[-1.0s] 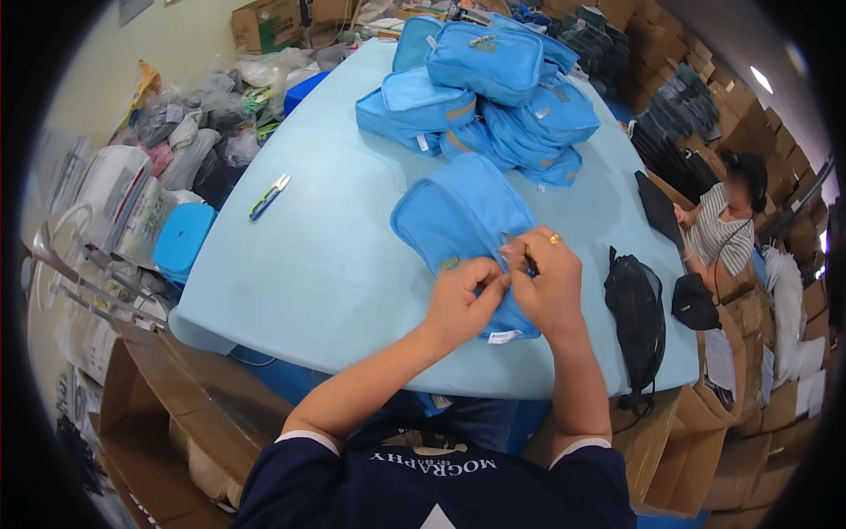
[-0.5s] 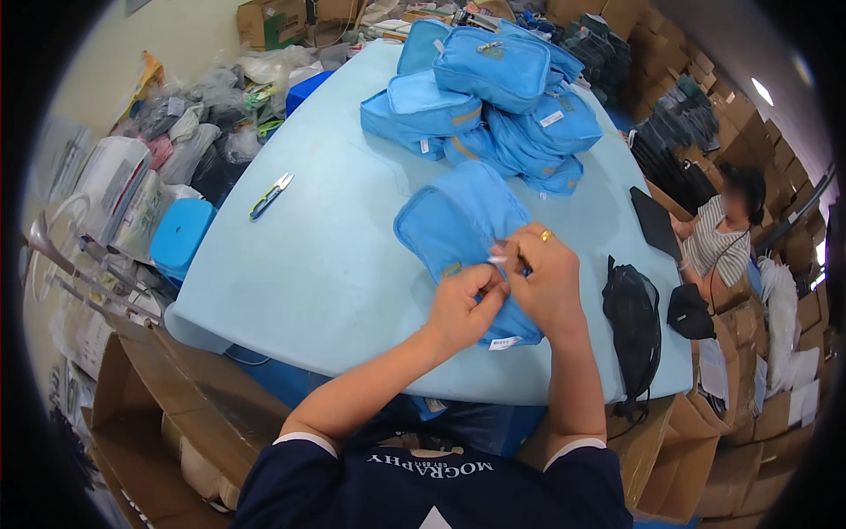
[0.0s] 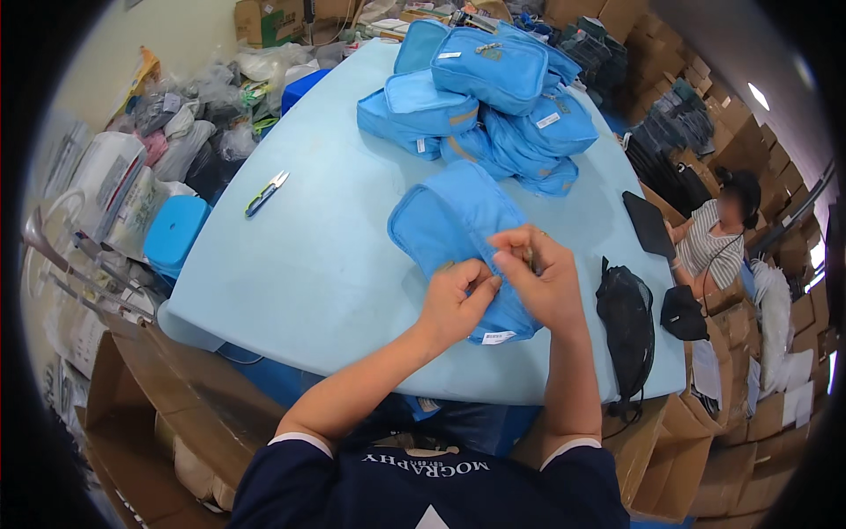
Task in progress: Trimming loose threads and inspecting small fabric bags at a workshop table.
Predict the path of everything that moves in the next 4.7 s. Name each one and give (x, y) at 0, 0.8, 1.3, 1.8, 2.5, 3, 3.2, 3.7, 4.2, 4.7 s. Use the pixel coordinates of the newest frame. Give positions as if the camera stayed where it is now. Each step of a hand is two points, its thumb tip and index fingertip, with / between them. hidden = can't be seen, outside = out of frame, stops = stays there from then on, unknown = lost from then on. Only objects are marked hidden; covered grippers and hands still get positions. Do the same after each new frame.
small dark thread snips: (527, 257) (537, 239) (531, 243) (532, 243) (532, 243) (537, 243) (537, 241) (530, 244) (542, 250) (542, 248)
left hand: (499, 279)/(493, 288) (462, 249)/(453, 241) (436, 214)/(434, 212) (467, 256)/(475, 247) (436, 224)/(442, 210) (410, 190)/(408, 199) (437, 229)/(450, 221) (431, 218)/(434, 221) (367, 198)/(397, 240) (449, 250)/(446, 263)
right hand: (501, 248)/(501, 255) (518, 238)/(529, 244) (513, 242)/(530, 254) (512, 243)/(530, 256) (510, 244)/(531, 258) (514, 243)/(535, 257) (513, 242)/(536, 256) (508, 242)/(529, 254) (516, 241)/(525, 245) (515, 241)/(519, 240)

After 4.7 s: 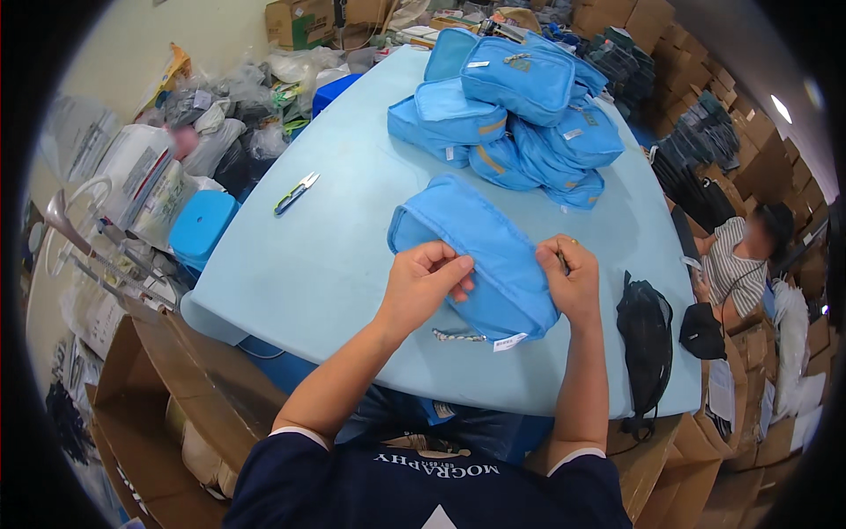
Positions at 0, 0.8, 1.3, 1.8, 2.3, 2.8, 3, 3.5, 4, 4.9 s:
blue fabric zip bag: (478, 258) (477, 260) (476, 261) (473, 259) (467, 263) (470, 262) (473, 258) (484, 218) (522, 252) (594, 296)
small dark thread snips: (563, 262) (557, 266) (553, 267) (552, 260) (543, 264) (552, 262) (570, 286) (592, 276) (617, 310) (581, 352)
left hand: (473, 260)/(469, 272) (455, 260)/(453, 251) (425, 230)/(424, 231) (447, 266)/(454, 255) (463, 262)/(465, 258) (375, 216)/(378, 220) (379, 202)/(418, 246) (488, 247)/(491, 250) (503, 329)/(512, 325) (564, 180)/(564, 174)
right hand: (537, 253)/(541, 253) (534, 252)/(540, 258) (531, 256)/(535, 259) (528, 251)/(542, 260) (519, 256)/(527, 257) (529, 252)/(539, 258) (545, 257)/(553, 264) (576, 264)/(577, 250) (603, 301)/(597, 293) (579, 342)/(582, 330)

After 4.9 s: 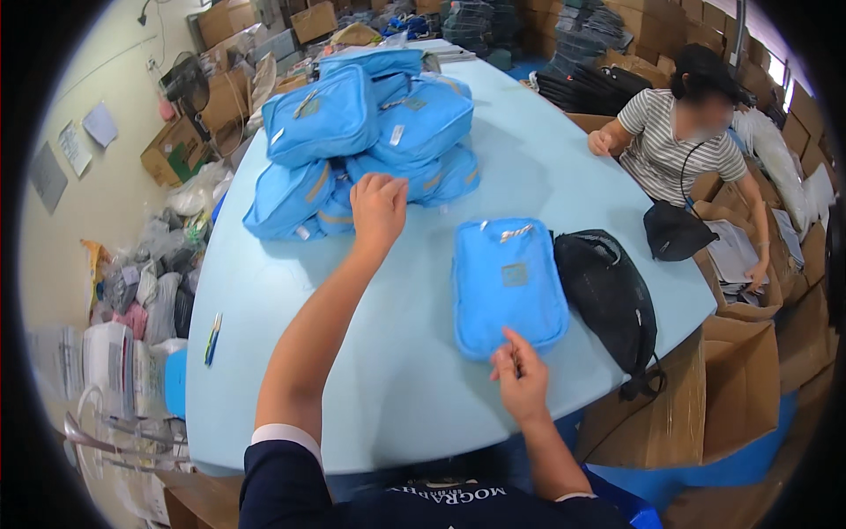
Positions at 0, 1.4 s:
small dark thread snips: (514, 361) (446, 388)
left hand: (408, 190)/(405, 183) (318, 408)/(319, 401)
right hand: (506, 351)/(504, 337) (435, 398)/(433, 381)

